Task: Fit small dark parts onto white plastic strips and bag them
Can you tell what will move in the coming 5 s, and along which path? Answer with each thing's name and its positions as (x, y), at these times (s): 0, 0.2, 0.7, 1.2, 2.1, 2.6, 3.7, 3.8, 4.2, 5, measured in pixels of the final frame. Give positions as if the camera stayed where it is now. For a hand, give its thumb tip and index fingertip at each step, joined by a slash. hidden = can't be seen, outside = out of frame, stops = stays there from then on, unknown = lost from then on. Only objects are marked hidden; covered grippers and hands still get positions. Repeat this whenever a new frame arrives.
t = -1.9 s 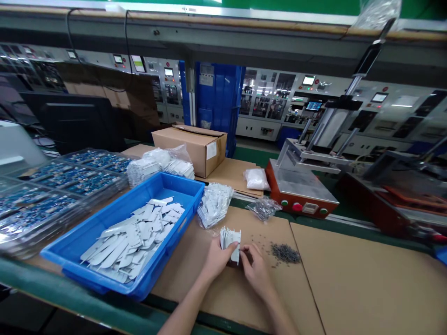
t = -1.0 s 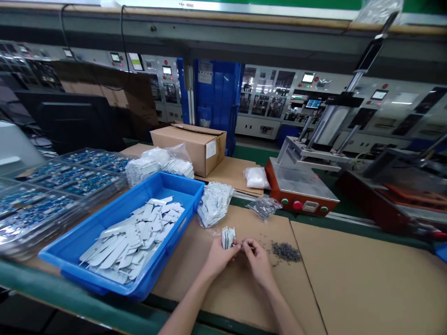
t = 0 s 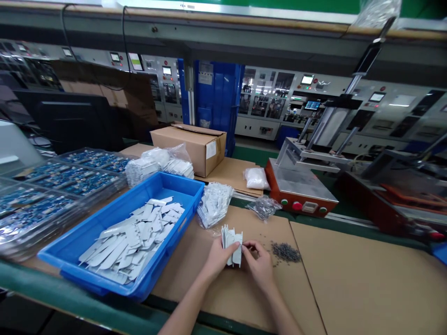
bunch of white plastic strips: (231, 243) (230, 242) (232, 243) (230, 243) (220, 235) (228, 239) (228, 242) (228, 242) (228, 242) (217, 235)
left hand: (239, 242)/(236, 238) (238, 242)/(235, 237) (240, 244)/(237, 239) (238, 241)/(235, 238) (229, 237)/(226, 234) (241, 247)/(237, 245) (236, 239)/(234, 238) (236, 240)/(234, 238) (235, 238)/(233, 236) (228, 235)/(224, 238)
right hand: (246, 247)/(244, 247) (244, 248)/(242, 248) (244, 245)/(246, 244) (245, 248)/(242, 251) (260, 241)/(260, 243) (244, 246)/(243, 247) (245, 250)/(241, 250) (244, 251)/(241, 251) (244, 248)/(240, 249) (258, 243)/(256, 237)

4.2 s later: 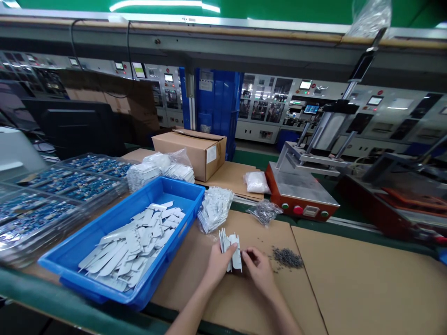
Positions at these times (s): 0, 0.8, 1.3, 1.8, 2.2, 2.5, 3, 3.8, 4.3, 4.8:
bunch of white plastic strips: (229, 248) (217, 240) (223, 242) (230, 245) (228, 246) (230, 247) (232, 249) (221, 241) (217, 240) (223, 242)
left hand: (236, 243)/(233, 242) (229, 240)/(224, 243) (235, 246)/(231, 246) (242, 252)/(236, 251) (241, 250)/(237, 248) (236, 245)/(235, 243) (239, 248)/(237, 243) (231, 242)/(228, 242) (229, 240)/(224, 244) (234, 244)/(230, 246)
right hand: (244, 253)/(241, 254) (259, 248)/(257, 242) (257, 250)/(255, 249) (247, 251)/(246, 250) (245, 254)/(244, 253) (243, 256)/(241, 255) (244, 254)/(244, 252) (253, 250)/(251, 253) (265, 253)/(264, 254) (260, 259)/(261, 261)

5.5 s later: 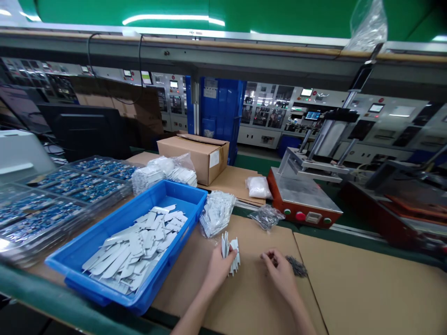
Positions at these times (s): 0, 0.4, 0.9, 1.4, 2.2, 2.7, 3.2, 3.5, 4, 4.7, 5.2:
bunch of white plastic strips: (225, 247) (234, 251) (234, 250) (234, 253) (236, 253) (231, 250) (228, 247) (222, 244) (225, 246) (239, 259) (237, 255)
left hand: (238, 250)/(233, 252) (246, 257)/(240, 259) (245, 257)/(241, 258) (240, 251)/(241, 251) (241, 252)/(239, 249) (238, 249)/(236, 245) (237, 249)/(235, 247) (233, 245)/(230, 246) (235, 248)/(233, 250) (251, 264)/(252, 264) (246, 256)/(247, 261)
right hand: (264, 256)/(264, 260) (251, 260)/(254, 257) (250, 259)/(249, 256) (249, 260)/(247, 259) (247, 261)/(247, 257) (244, 264)/(243, 267) (250, 260)/(249, 263) (274, 257)/(274, 256) (267, 260)/(267, 263) (251, 260)/(248, 266) (252, 261)/(246, 258)

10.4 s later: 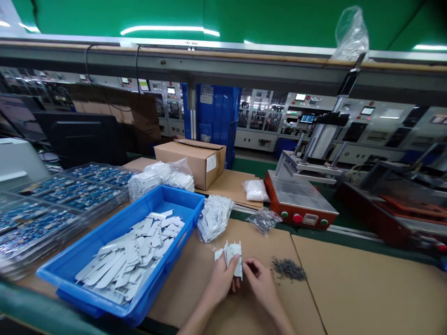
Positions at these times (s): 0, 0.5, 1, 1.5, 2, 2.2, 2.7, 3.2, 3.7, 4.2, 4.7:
bunch of white plastic strips: (233, 258) (232, 257) (214, 248) (214, 248) (220, 257) (221, 261) (224, 264) (233, 262) (230, 259) (234, 262) (236, 264)
left hand: (237, 257)/(238, 261) (237, 255)/(237, 260) (225, 250)/(221, 255) (226, 249)/(222, 252) (228, 269)/(224, 262) (229, 278)/(223, 270) (227, 275)/(225, 272) (240, 267)/(241, 276) (241, 265)/(240, 268) (237, 257)/(241, 258) (240, 259)/(242, 267)
right hand: (246, 263)/(242, 267) (249, 263)/(247, 267) (272, 266)/(272, 266) (270, 263)/(269, 263) (267, 266)/(267, 271) (272, 267)/(272, 269) (262, 266)/(260, 268) (245, 271)/(242, 270) (245, 268)/(243, 266) (245, 265)/(241, 265) (244, 263)/(246, 263)

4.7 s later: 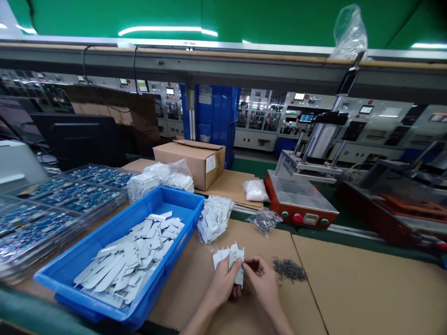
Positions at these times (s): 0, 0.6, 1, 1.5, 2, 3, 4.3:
bunch of white plastic strips: (237, 265) (235, 264) (236, 264) (235, 265) (223, 253) (230, 260) (235, 263)
left hand: (241, 260)/(242, 268) (238, 257)/(238, 266) (240, 260)/(241, 268) (240, 259)/(241, 268) (225, 257)/(225, 256) (240, 264)/(237, 266) (244, 264)/(246, 270)
right hand: (245, 264)/(246, 264) (245, 266)/(242, 271) (246, 266)/(245, 271) (247, 267)/(249, 274) (275, 270)/(273, 268) (260, 259)/(262, 263) (250, 263)/(248, 262)

